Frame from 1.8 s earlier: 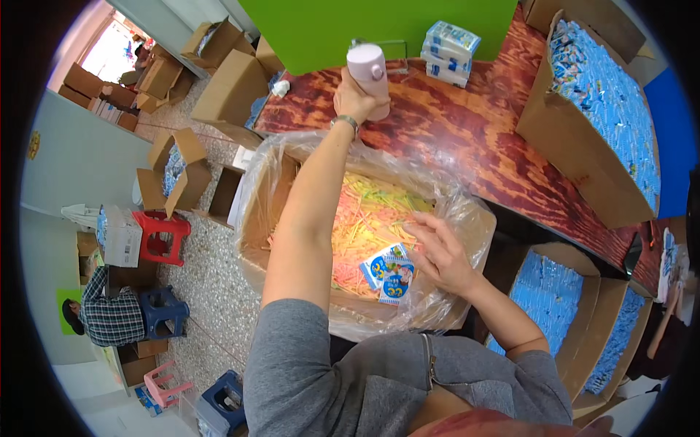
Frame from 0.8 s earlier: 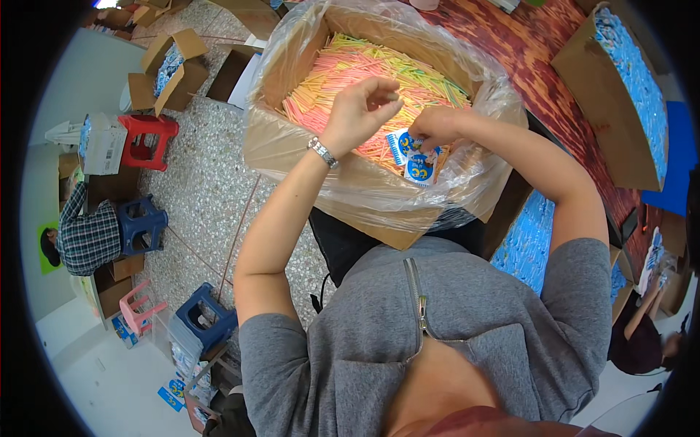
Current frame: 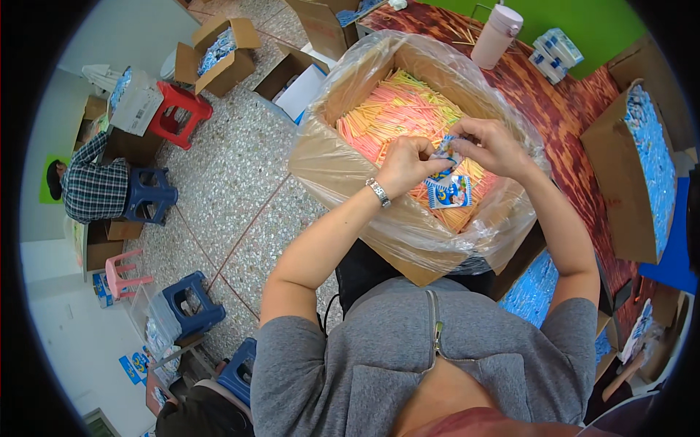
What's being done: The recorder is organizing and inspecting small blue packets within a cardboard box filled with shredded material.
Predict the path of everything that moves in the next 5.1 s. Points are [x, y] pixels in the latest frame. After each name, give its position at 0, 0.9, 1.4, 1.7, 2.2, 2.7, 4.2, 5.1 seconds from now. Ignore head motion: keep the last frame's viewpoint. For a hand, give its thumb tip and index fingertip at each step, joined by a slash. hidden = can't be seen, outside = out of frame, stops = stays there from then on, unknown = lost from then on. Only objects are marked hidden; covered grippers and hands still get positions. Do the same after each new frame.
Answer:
small blue packet: [443, 158] [399, 188] [392, 177] [375, 165] [378, 132] [376, 137] [451, 109] [466, 131]
bunch of thin candy straws: hidden hidden hidden [365, 101] [398, 109] [398, 128] hidden hidden
left hand: [446, 164]/[433, 165] [400, 191]/[393, 187] [392, 179]/[388, 173] [378, 168]/[371, 163] [383, 147]/[362, 147] [383, 148]/[364, 147] [438, 107]/[435, 105] [459, 125]/[454, 117]
right hand: [454, 146]/[452, 137] [358, 132]/[364, 128] [357, 129]/[364, 129] [365, 111]/[374, 120] [418, 122]/[424, 111] [423, 132]/[427, 124] [464, 107]/[461, 79] [458, 192]/[458, 179]

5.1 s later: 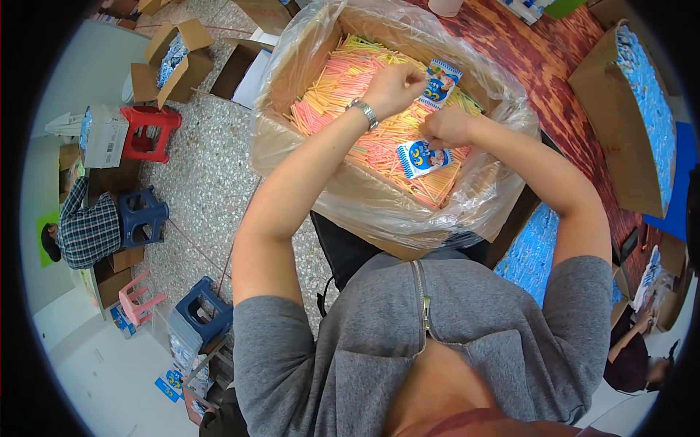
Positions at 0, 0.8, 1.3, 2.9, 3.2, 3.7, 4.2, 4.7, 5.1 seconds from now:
small blue packet: [423, 156] [416, 124] [392, 102] [322, 113] [324, 122] [361, 84] [430, 84] stops
small blue packet: hidden [423, 156] [423, 156] [423, 156] [423, 156] [423, 156] [423, 156] [424, 159] [394, 140]
bunch of thin candy straws: hidden hidden hidden [342, 68] [354, 91] hidden hidden hidden hidden
left hand: [424, 82]/[417, 74] [409, 116]/[400, 114] [406, 120]/[391, 124] [341, 123]/[324, 131] [341, 123]/[324, 128] [377, 98]/[367, 92] [408, 94]/[400, 88] [404, 158]/[400, 139] [385, 131]/[370, 119]
right hand: [437, 154]/[435, 139] [415, 103]/[418, 96] [408, 84]/[403, 84] [358, 76]/[370, 60] [370, 85]/[380, 65] [386, 76]/[364, 35] [440, 83]/[438, 68] [449, 154]/[439, 135] [405, 122]/[403, 113]

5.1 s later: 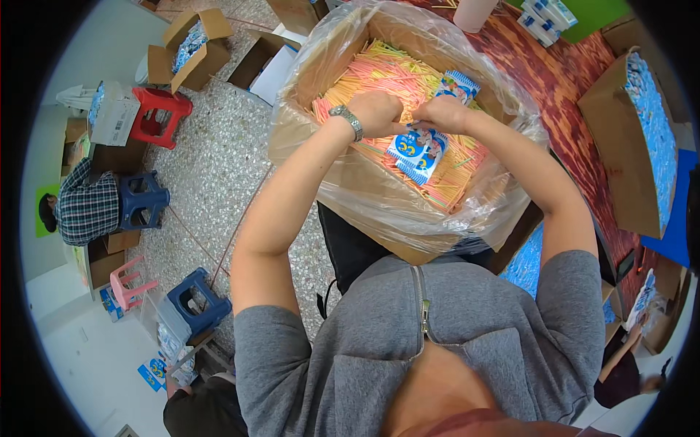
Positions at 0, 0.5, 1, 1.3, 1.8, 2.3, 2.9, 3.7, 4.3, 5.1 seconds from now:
small blue packet: [412, 145] [415, 112] [391, 111] [367, 117] [364, 116] [360, 96] [366, 109] [380, 117] [385, 108] [364, 148]
bunch of thin candy straws: hidden hidden hidden hidden [365, 54] [390, 55] [394, 86] hidden hidden hidden
left hand: [403, 137]/[389, 124] [415, 122]/[400, 128] [402, 133]/[384, 138] [385, 137]/[369, 147] [381, 135]/[367, 140] [369, 112]/[355, 116] [369, 113]/[358, 112] [393, 118]/[379, 110] [397, 116]/[383, 111] [397, 125]/[380, 119]
right hand: [421, 131]/[420, 122] [425, 98]/[426, 95] [376, 59]/[378, 53] [372, 68]/[374, 61] [379, 57]/[382, 55] [398, 68]/[409, 64] [403, 98]/[417, 76] [416, 86]/[410, 79] outside [385, 103]/[363, 91]

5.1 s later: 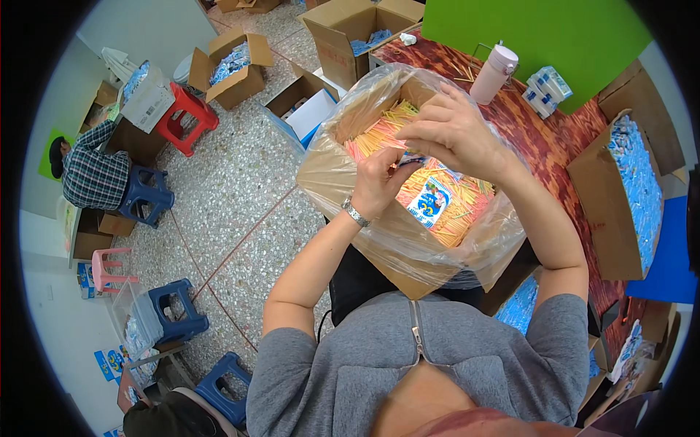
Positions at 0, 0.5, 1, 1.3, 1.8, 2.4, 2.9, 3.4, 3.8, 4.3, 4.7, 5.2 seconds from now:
small blue packet: [412, 158] [431, 146] [458, 158] [457, 150] stops
small blue packet: [429, 202] [429, 202] [429, 202] [429, 202] [429, 208] [429, 207] [434, 186] [432, 171] [415, 172] [401, 165] [384, 153] [391, 143]
bunch of thin candy straws: hidden hidden hidden hidden hidden hidden hidden hidden hidden hidden [395, 111] [410, 131]
left hand: [418, 168]/[406, 161] [420, 160]/[412, 155] [416, 164]/[411, 152] [418, 170]/[416, 158] [420, 178]/[419, 167] [420, 179]/[417, 169] [428, 195]/[422, 184] [429, 186]/[419, 185] [414, 195]/[400, 194] [403, 186]/[392, 186] [386, 170]/[378, 171] [388, 161]/[376, 161]
right hand: [416, 145]/[404, 133] [430, 153]/[416, 125] [452, 153]/[448, 143] [435, 191]/[444, 183] [435, 191]/[443, 187] [439, 192]/[423, 175] [451, 179]/[434, 161] [440, 159]/[437, 159] [383, 131]/[385, 130] [383, 126]/[386, 125] [400, 118]/[410, 123] [425, 137]/[432, 124]

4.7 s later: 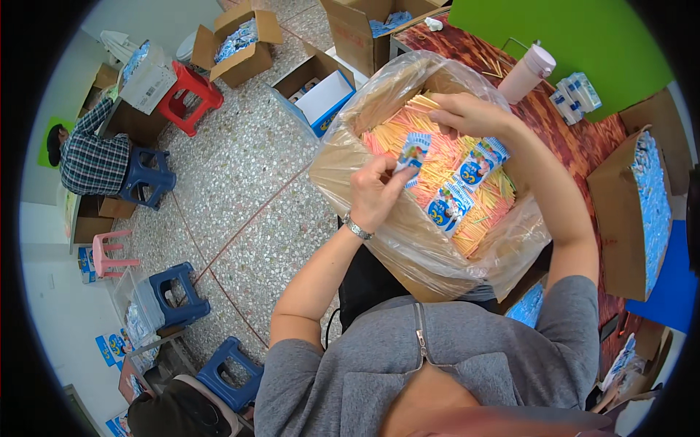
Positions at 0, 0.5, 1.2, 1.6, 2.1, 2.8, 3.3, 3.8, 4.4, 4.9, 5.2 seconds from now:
small blue packet: [412, 156] [426, 149] [451, 157] [484, 158] [488, 173] stops
small blue packet: [447, 208] [447, 208] [447, 208] [447, 208] [447, 211] [452, 178] [420, 178] [418, 175] [395, 160] [418, 152] [416, 150]
bunch of thin candy straws: [424, 106] [444, 134] [457, 145] hidden hidden hidden hidden hidden hidden hidden hidden
bunch of thin candy straws: hidden hidden hidden hidden hidden hidden hidden hidden [427, 109] [443, 129] [441, 136]
left hand: [410, 171]/[401, 172] [414, 163]/[401, 162] [431, 160]/[432, 151] [458, 152]/[455, 145] [441, 158]/[438, 148] [447, 188]/[433, 187] [415, 191]/[404, 195] [416, 185]/[404, 189] [392, 169]/[386, 171] [416, 162]/[397, 164] [415, 160]/[395, 163]
right hand: [430, 115]/[439, 121] [460, 142]/[468, 128] [470, 156]/[463, 123] [471, 164]/[463, 136] [446, 193]/[450, 180] [455, 163]/[457, 158] [386, 138]/[390, 129] [392, 142]/[389, 138] [430, 122]/[431, 132] [461, 143]/[473, 133] [461, 150]/[473, 141]

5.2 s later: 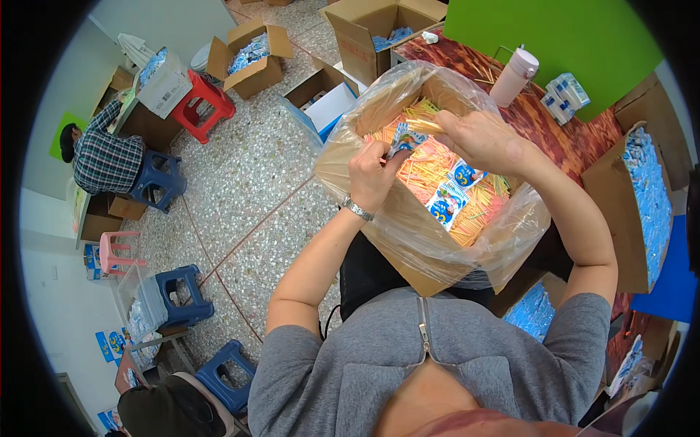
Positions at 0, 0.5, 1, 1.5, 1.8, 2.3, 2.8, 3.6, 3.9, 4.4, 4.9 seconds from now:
small blue packet: [405, 140] [402, 144] [430, 145] [470, 159] [481, 151] stops
small blue packet: [445, 205] [445, 205] [445, 205] [445, 205] [446, 210] [449, 199] [458, 183] [439, 166] [421, 185] [419, 180] [395, 159]
left hand: [407, 154]/[389, 156] [406, 153]/[390, 153] [426, 158]/[417, 154] [421, 161]/[420, 150] [420, 161]/[420, 153] [436, 187]/[432, 177] [441, 193]/[431, 185] [427, 189]/[421, 190] [419, 213]/[400, 210] [417, 210]/[400, 206] [398, 183]/[385, 183]
right hand: [445, 139]/[455, 131] [444, 145]/[452, 133] [439, 157]/[422, 110] [467, 154]/[464, 141] [443, 193]/[447, 182] [455, 178]/[455, 176] [460, 181]/[458, 164] [436, 161]/[434, 158] [387, 144]/[392, 143] [378, 149]/[382, 145] [396, 118]/[401, 128]

